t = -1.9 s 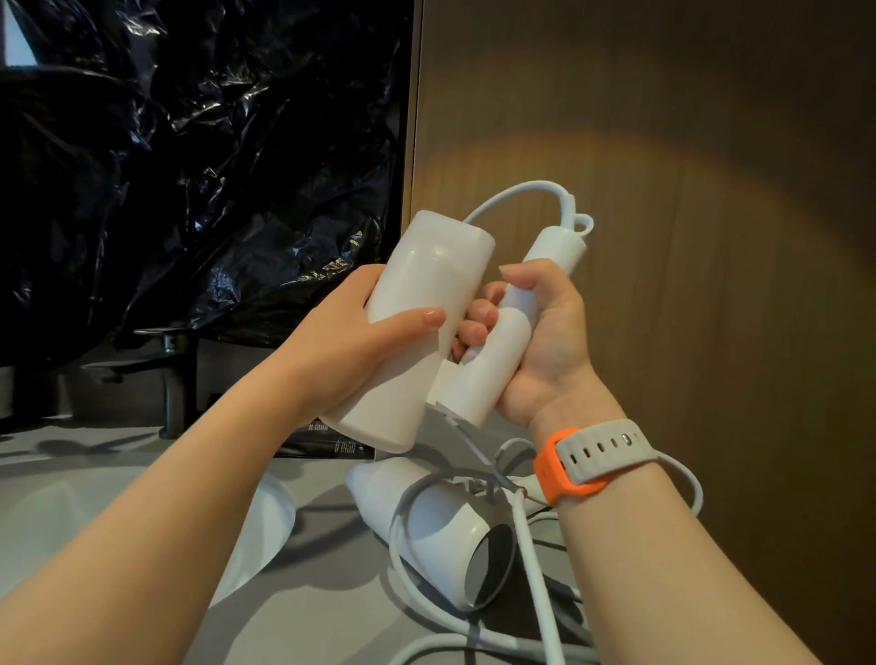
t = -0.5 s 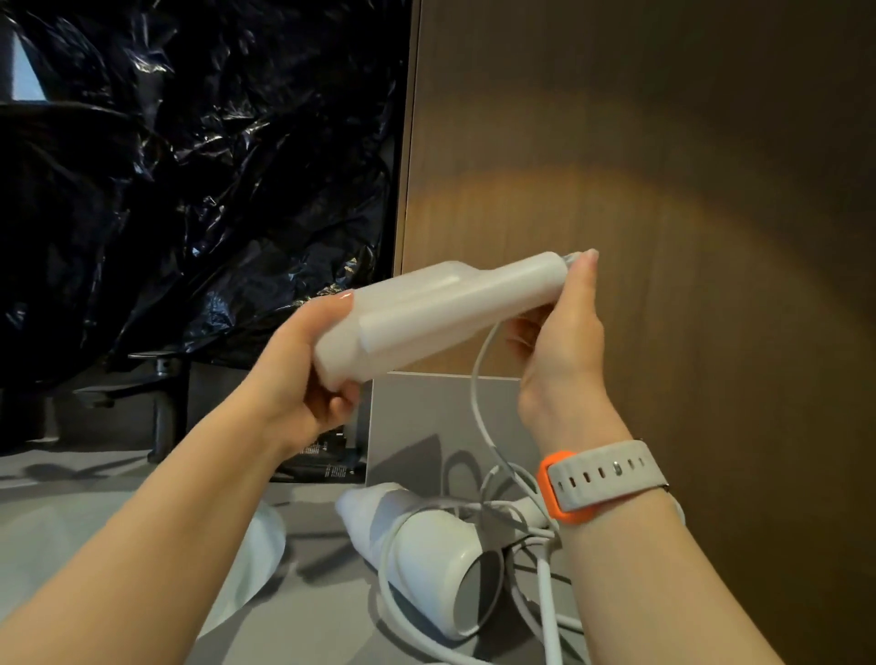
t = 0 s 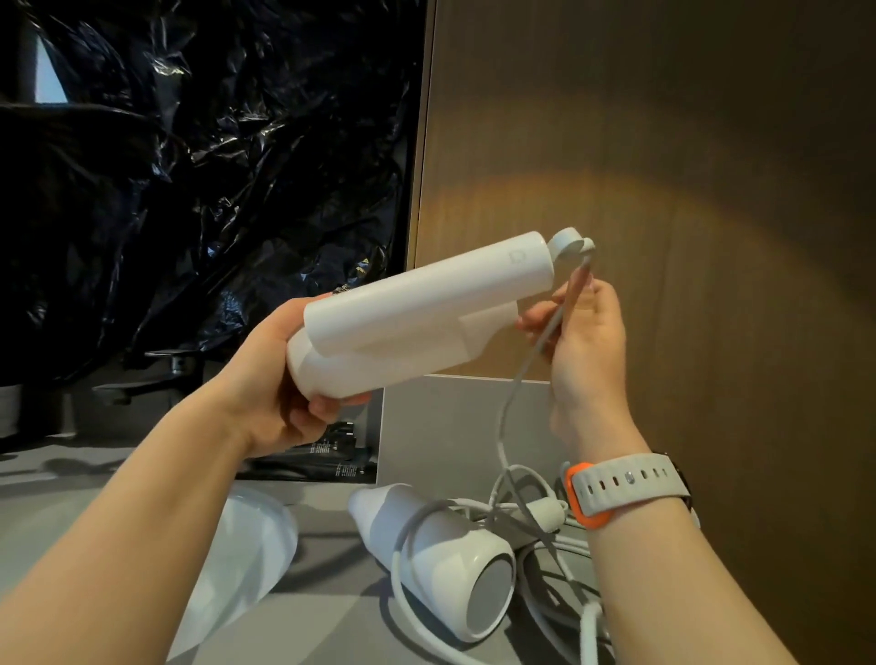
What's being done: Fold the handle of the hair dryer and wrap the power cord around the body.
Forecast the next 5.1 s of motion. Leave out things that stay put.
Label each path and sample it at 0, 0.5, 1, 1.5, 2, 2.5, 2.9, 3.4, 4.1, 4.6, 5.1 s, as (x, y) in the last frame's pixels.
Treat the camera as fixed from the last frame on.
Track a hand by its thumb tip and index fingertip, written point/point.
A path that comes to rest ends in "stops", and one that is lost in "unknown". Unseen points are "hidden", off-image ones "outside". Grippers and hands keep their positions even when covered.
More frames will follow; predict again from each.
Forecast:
white folding hair dryer: (418, 318) (398, 294) (392, 269) (397, 275) (384, 309) (375, 331) (321, 377) (327, 407) (338, 426) (303, 429) (299, 427)
white power cord: (527, 370) (527, 334) (475, 362) (463, 372) (430, 405) (435, 522) (398, 531) (387, 538) (405, 475) (413, 489) (425, 466)
left hand: (345, 315)/(372, 346) (337, 306)/(372, 341) (340, 315)/(403, 357) (343, 326)/(405, 369) (327, 317)/(357, 343) (325, 342)/(360, 360) (255, 363)/(229, 372) (312, 394)/(236, 374) (335, 419)/(269, 379) (303, 427)/(249, 357) (311, 454)/(282, 360)
right hand: (578, 270)/(547, 292) (525, 316)/(501, 313) (480, 368)/(458, 377) (477, 379)/(463, 372) (423, 413)/(399, 382) (418, 513)/(379, 469) (381, 503)/(375, 464) (367, 543)/(381, 573) (397, 465)/(410, 513) (417, 495)/(394, 507) (415, 483)/(400, 485)

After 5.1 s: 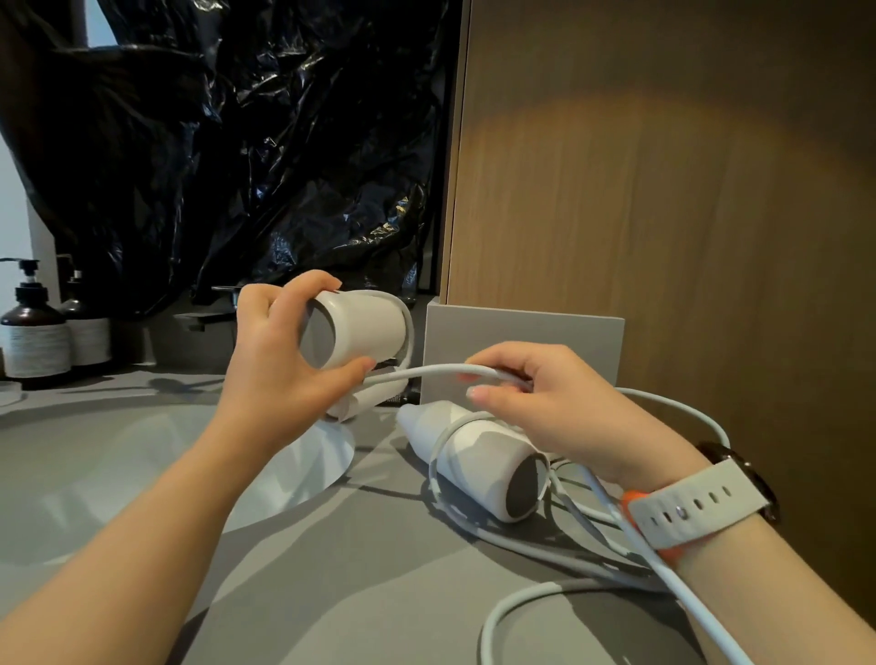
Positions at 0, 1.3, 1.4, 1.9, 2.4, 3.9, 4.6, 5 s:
white folding hair dryer: (359, 340) (342, 344) (361, 365) (401, 434) (419, 451) (387, 315) (403, 324) (388, 331)
white power cord: (472, 370) (491, 247) (497, 263) (510, 303) (514, 348) (465, 373) (498, 362) (449, 388)
left hand: (369, 364)/(342, 279) (303, 305)/(276, 242) (309, 312)/(301, 267) (342, 330)/(352, 314) (370, 356)/(381, 369) (324, 333)/(349, 330) (327, 312)/(369, 344) (319, 318)/(350, 355)
right hand: (463, 384)/(451, 385) (500, 235)/(520, 243) (505, 252)/(519, 261) (535, 297)/(532, 296) (529, 345)/(525, 351) (462, 371)/(462, 380) (501, 352)/(499, 365) (453, 380)/(458, 401)

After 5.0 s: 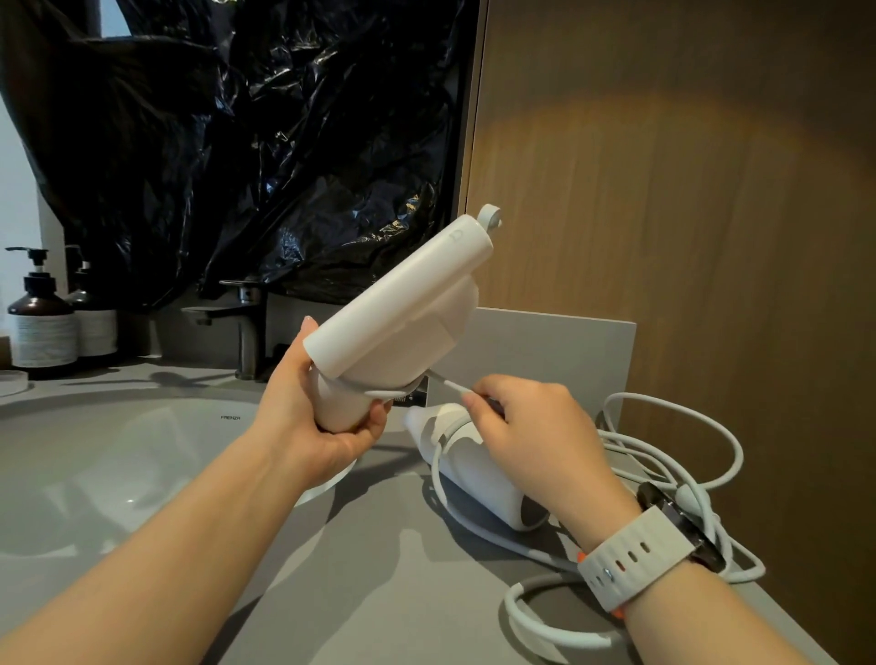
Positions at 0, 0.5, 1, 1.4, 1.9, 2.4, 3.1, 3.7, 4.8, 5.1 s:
white folding hair dryer: (397, 329) (404, 324) (415, 343) (420, 355) (412, 354) (422, 364) (435, 521) (505, 578) (515, 606) (517, 611)
white power cord: (458, 389) (473, 382) (448, 415) (434, 436) (436, 414) (464, 422) (431, 473) (521, 570) (461, 527) (452, 522)
left hand: (328, 314)/(358, 353) (347, 329)/(356, 336) (344, 322)/(345, 327) (361, 321)/(318, 318) (351, 310)/(314, 302) (386, 320)/(374, 290) (347, 432)/(360, 402) (429, 505)/(429, 472) outside/(452, 484) outside/(456, 501)
right hand: (463, 381)/(467, 403) (472, 383)/(486, 413) (444, 418)/(451, 440) (429, 440)/(443, 460) (442, 413)/(457, 441) (452, 434)/(493, 416) (439, 457)/(485, 491) (487, 547)/(584, 501) (449, 508)/(490, 498) (447, 499)/(483, 483)

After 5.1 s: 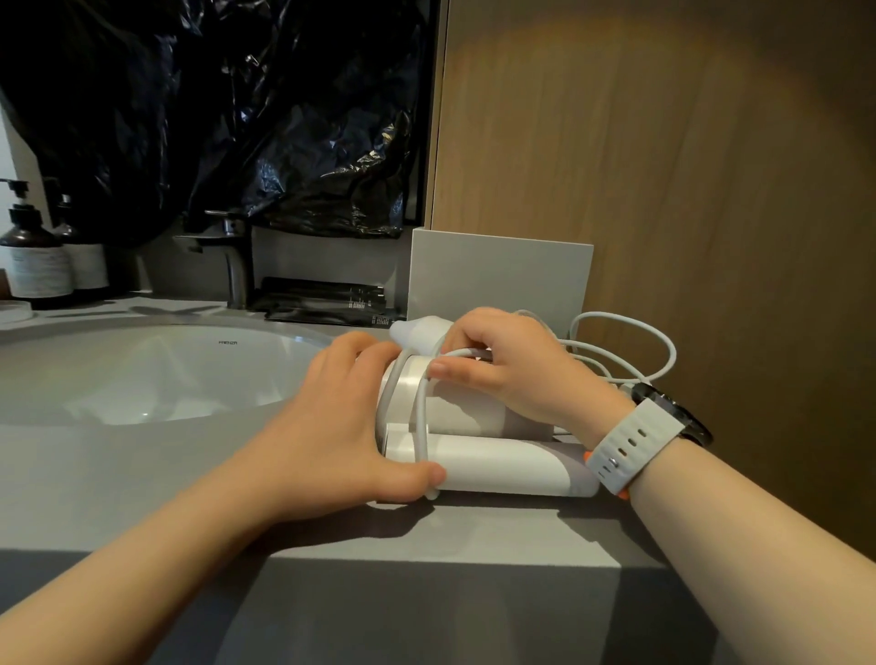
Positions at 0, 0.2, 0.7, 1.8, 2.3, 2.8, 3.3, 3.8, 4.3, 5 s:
white folding hair dryer: (468, 428) (468, 428) (468, 424) (469, 422) (461, 400) (396, 287) (375, 307) (394, 319) (407, 321) (403, 317)
white power cord: (424, 387) (431, 388) (414, 388) (442, 353) (432, 347) (418, 352) (402, 343) (405, 344) (406, 351) (417, 348)
left hand: (440, 482)/(425, 364) (436, 486)/(428, 355) (428, 495)/(448, 365) (416, 451)/(433, 355) (413, 436)/(422, 337) (390, 349)/(380, 324) (350, 309)/(363, 350) (383, 325)/(379, 358) (397, 336)/(396, 364) (402, 392)/(395, 349)
right hand: (419, 365)/(450, 362) (431, 362)/(454, 369) (425, 351)/(450, 352) (491, 355)/(489, 356) (494, 349)/(487, 352) (471, 352)/(462, 354) (476, 328)/(478, 338) (418, 349)/(419, 289) (397, 345)/(437, 326) (425, 356)/(448, 347)

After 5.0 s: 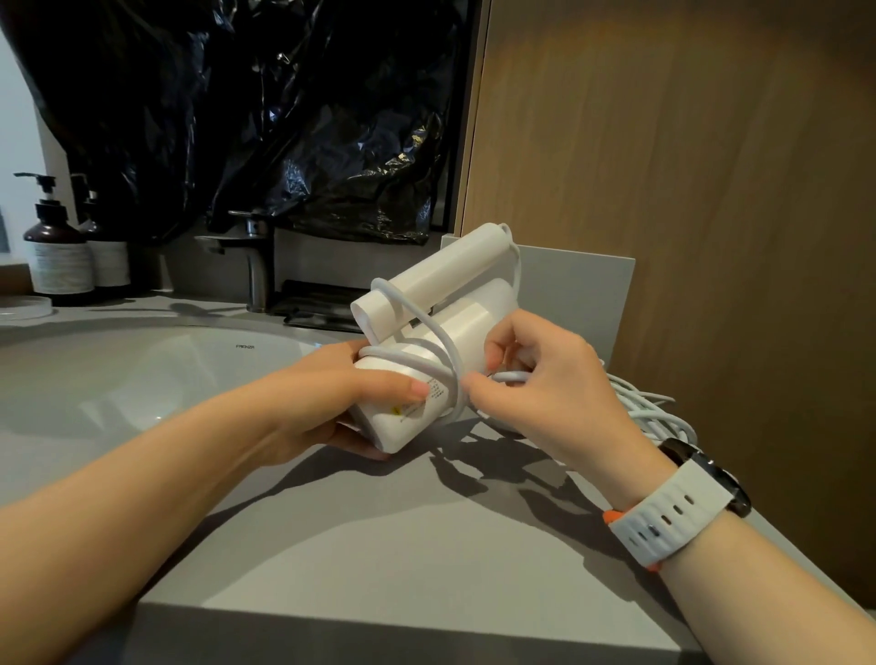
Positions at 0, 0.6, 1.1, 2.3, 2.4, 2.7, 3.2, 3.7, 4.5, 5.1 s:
white folding hair dryer: (435, 333) (398, 302) (419, 296) (492, 258) (491, 249) (481, 167) (427, 159) (407, 150) (436, 171) (425, 170)
white power cord: (452, 370) (403, 343) (414, 310) (448, 202) (438, 202) (409, 181) (390, 181) (389, 163) (444, 176) (427, 164)
left hand: (433, 419)/(424, 367) (380, 345)/(340, 299) (372, 302)/(342, 266) (422, 210)/(447, 211) (423, 202)/(442, 210) (402, 162)/(429, 171) (373, 184)/(398, 192) (334, 144)/(347, 162) (416, 150)/(371, 126) (378, 132)/(353, 153)
right hand: (460, 379)/(487, 370) (458, 364)/(437, 345) (463, 258)/(517, 276) (535, 180)/(543, 176) (536, 178)/(538, 173) (530, 221)/(518, 226) (488, 218)/(479, 235) (480, 230)/(483, 244) (503, 216)/(512, 237) (471, 198)/(481, 220)

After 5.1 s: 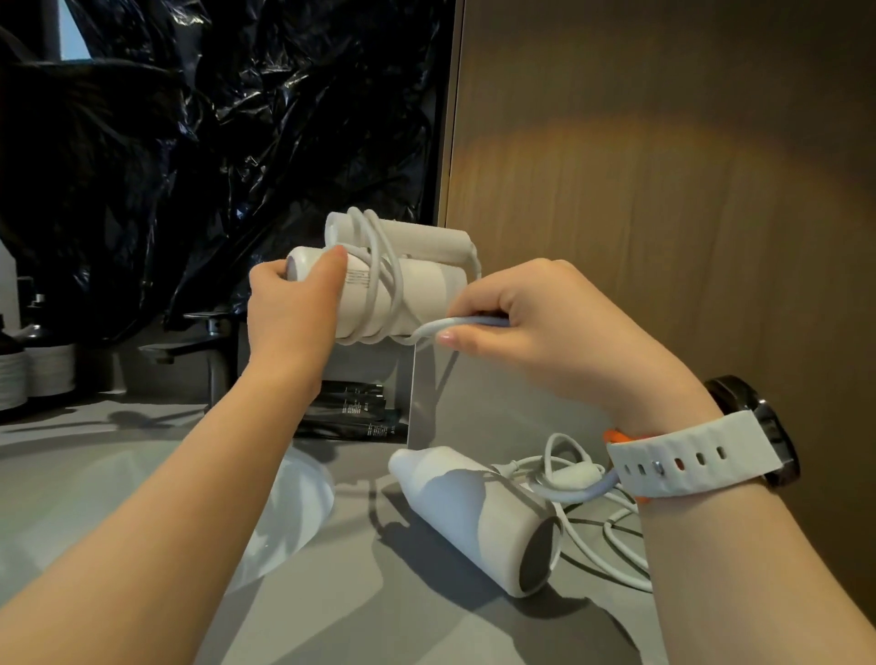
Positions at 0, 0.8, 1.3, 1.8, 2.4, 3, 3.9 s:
white folding hair dryer: (390, 278) (425, 314) (425, 366) (419, 381) (444, 366) (423, 352) (419, 364)
white power cord: (383, 291) (418, 306) (402, 338) (404, 351) (418, 333) (409, 355) (405, 356)
left hand: (335, 246)/(311, 262) (376, 266)/(376, 254) (357, 305)/(380, 303) (342, 328)/(389, 291) (376, 299)/(394, 299) (378, 286)/(379, 302) (360, 271)/(369, 274)
right hand: (435, 328)/(449, 347) (463, 283)/(494, 282) (460, 341)/(514, 333) (461, 336)/(471, 367) (467, 313)/(476, 344) (455, 373)/(453, 339) (457, 329)/(489, 334)

